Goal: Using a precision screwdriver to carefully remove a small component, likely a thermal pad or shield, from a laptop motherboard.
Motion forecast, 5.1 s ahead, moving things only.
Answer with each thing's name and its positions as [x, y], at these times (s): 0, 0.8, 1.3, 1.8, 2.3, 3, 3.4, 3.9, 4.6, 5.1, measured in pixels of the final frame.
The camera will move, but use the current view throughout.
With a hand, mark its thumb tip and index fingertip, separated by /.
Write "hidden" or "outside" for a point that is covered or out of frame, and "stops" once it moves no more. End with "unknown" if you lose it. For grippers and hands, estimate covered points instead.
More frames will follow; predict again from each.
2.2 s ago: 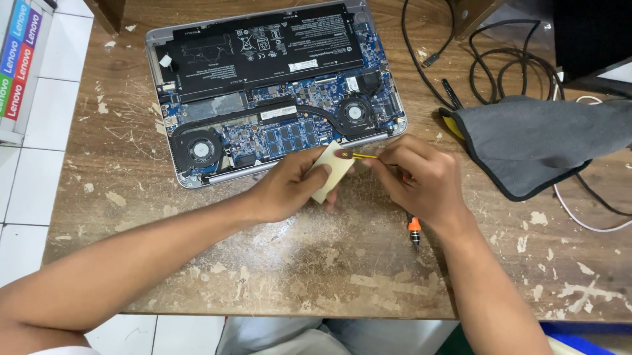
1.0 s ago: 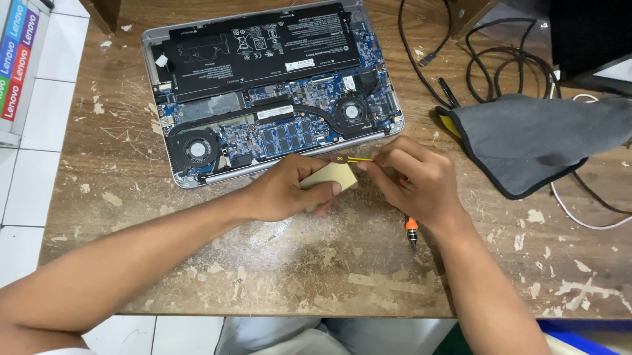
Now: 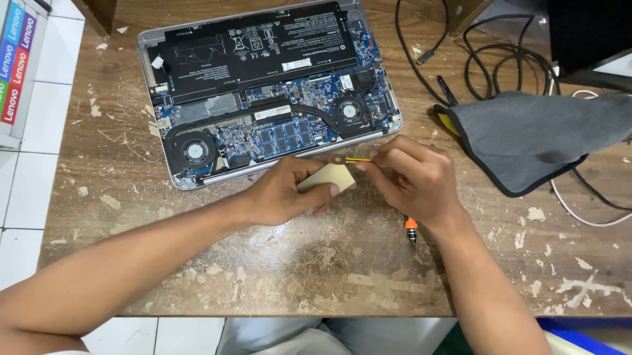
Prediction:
rectangular metal shield plate: [327, 182] [317, 165] [317, 164] [313, 162] [317, 160] [321, 165] [316, 161] [319, 159] [311, 148] [305, 147]
small yellow-handled brush tool: [357, 160] [350, 165] [336, 180] [327, 193] [336, 185] [329, 182] [338, 172] [345, 164] [359, 149] [354, 157]
left hand: [338, 190]/[329, 207] [315, 148]/[328, 182] [312, 148]/[330, 182] [304, 149]/[326, 169] [310, 150]/[331, 161] [310, 146]/[329, 176] [303, 143]/[328, 164] [302, 145]/[328, 161] [322, 159]/[328, 168] [315, 150]/[333, 155]
right hand: [363, 159]/[376, 168] [354, 165]/[368, 175] [341, 179]/[356, 187] [332, 192]/[349, 200] [339, 184]/[353, 190] [335, 178]/[347, 186] [343, 174]/[356, 182] [351, 167]/[364, 175] [364, 150]/[376, 158] [356, 160]/[369, 166]

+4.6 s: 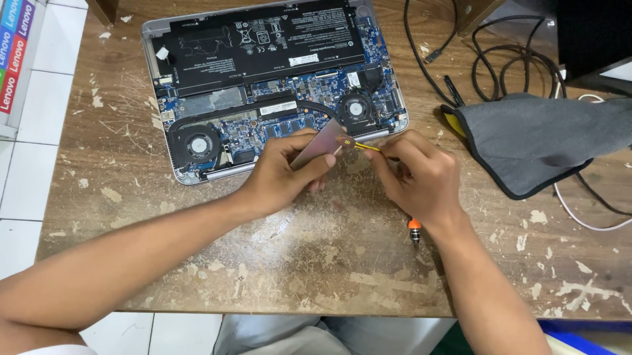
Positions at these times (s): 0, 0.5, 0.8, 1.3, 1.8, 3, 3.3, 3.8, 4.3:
rectangular metal shield plate: [319, 145] [313, 144] [314, 144] [312, 147] [316, 151] [313, 148] [320, 157] [317, 148] [326, 167]
small yellow-handled brush tool: [366, 147] [361, 155] [362, 156] [357, 165] [364, 156] [352, 172] [365, 156] [361, 160] [358, 164]
left hand: [330, 157]/[335, 165] [323, 147]/[340, 153] [328, 145]/[340, 164] [326, 144]/[337, 174] [325, 145]/[338, 177] [321, 142]/[338, 175] [333, 154]/[344, 185] [336, 152]/[334, 149] [325, 145]/[330, 179]
right hand: [372, 148]/[384, 157] [363, 159]/[376, 165] [366, 158]/[378, 164] [362, 164]/[374, 169] [367, 156]/[379, 163] [356, 170]/[369, 178] [367, 157]/[380, 165] [362, 160]/[377, 168] [359, 165]/[373, 173]

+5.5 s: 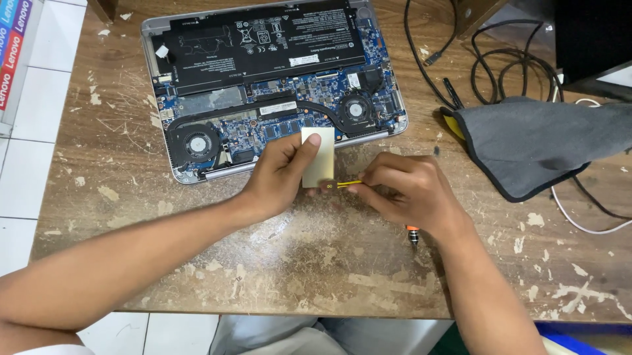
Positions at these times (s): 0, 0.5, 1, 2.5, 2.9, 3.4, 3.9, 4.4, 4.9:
rectangular metal shield plate: [318, 158] [327, 174] [324, 171] [322, 163] [323, 168] [325, 163] [325, 161] [321, 145] [320, 151]
small yellow-handled brush tool: [349, 183] [363, 159] [359, 165] [345, 180] [354, 167] [356, 164] [364, 153] stops
left hand: [317, 136]/[328, 170] [327, 153]/[327, 186] [324, 152]/[322, 188] [324, 144]/[341, 168] [326, 149]/[339, 179] [339, 163]/[340, 181] [332, 160]/[340, 172] [326, 155]/[325, 184] [328, 149]/[311, 197]
right hand: [353, 184]/[368, 191] [366, 162]/[379, 170] [362, 164]/[377, 172] [349, 179]/[362, 185] [356, 164]/[368, 172] [359, 165]/[369, 168] [369, 157]/[379, 161] [370, 155]/[378, 158] [373, 157]/[381, 164]

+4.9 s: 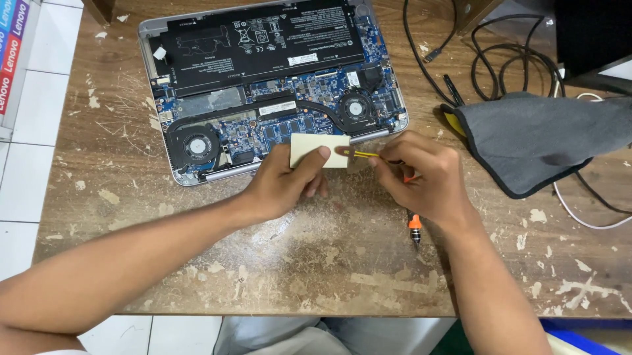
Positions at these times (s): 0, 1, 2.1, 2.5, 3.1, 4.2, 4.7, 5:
rectangular metal shield plate: [320, 151] [317, 148] [320, 151] [319, 155] [312, 148] [326, 161] [326, 162] [330, 167]
small yellow-handled brush tool: [366, 154] [365, 155] [367, 150] [365, 154] [364, 156] [357, 170] [356, 169] [369, 149]
left hand: [327, 149]/[312, 197] [325, 147]/[316, 191] [325, 146]/[327, 153] [331, 150]/[334, 140] [329, 159]/[320, 137] [320, 148]/[327, 182] [322, 147]/[331, 179] [326, 155]/[331, 185]
right hand: [373, 156]/[381, 163] [369, 157]/[379, 164] [370, 156]/[382, 159] [368, 155]/[380, 161] [369, 159]/[379, 162] [362, 171]/[371, 177] [362, 169]/[373, 175] [374, 151]/[384, 158]

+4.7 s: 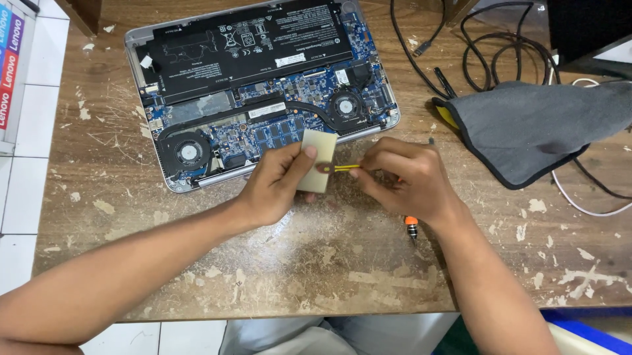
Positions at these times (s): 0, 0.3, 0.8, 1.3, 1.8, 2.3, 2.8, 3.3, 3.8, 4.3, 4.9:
rectangular metal shield plate: [316, 162] [320, 167] [312, 154] [313, 152] [321, 163] [323, 165] [312, 153] [304, 151] [313, 165] stops
small yellow-handled brush tool: [347, 168] [359, 147] [344, 172] [348, 164] [355, 153] stops
left hand: [310, 148]/[322, 178] [315, 155]/[323, 185] [305, 141]/[324, 165] [308, 144]/[325, 163] [319, 154]/[337, 178] [321, 156]/[331, 186] [324, 160]/[320, 187] [323, 161]/[322, 182] [327, 174]/[332, 187] [322, 163]/[335, 164] [319, 157]/[317, 141]
right hand: [352, 168]/[364, 173] [364, 149]/[374, 155] [349, 172]/[360, 180] [353, 165]/[365, 171] [358, 154]/[369, 161] [362, 149]/[373, 155] [359, 156]/[368, 162] stops

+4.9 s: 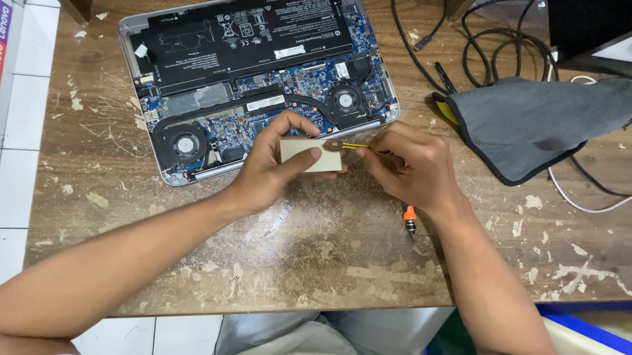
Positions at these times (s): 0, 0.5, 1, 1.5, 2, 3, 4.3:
rectangular metal shield plate: [311, 156] [307, 145] [310, 147] [313, 153] [306, 145] [302, 143] [307, 144]
small yellow-handled brush tool: [355, 146] [350, 156] [353, 154] [355, 146] [350, 152] stops
left hand: [319, 152]/[317, 135] [306, 137]/[321, 125] [307, 139]/[326, 130] [315, 144]/[332, 138] [304, 134]/[322, 127] [297, 129]/[314, 123] [308, 140]/[319, 129]
right hand: [362, 149]/[370, 154] [358, 160]/[369, 162] [360, 158]/[369, 161] [360, 150]/[369, 154] [357, 156]/[366, 161] [352, 159]/[362, 165] [357, 158]/[366, 163]

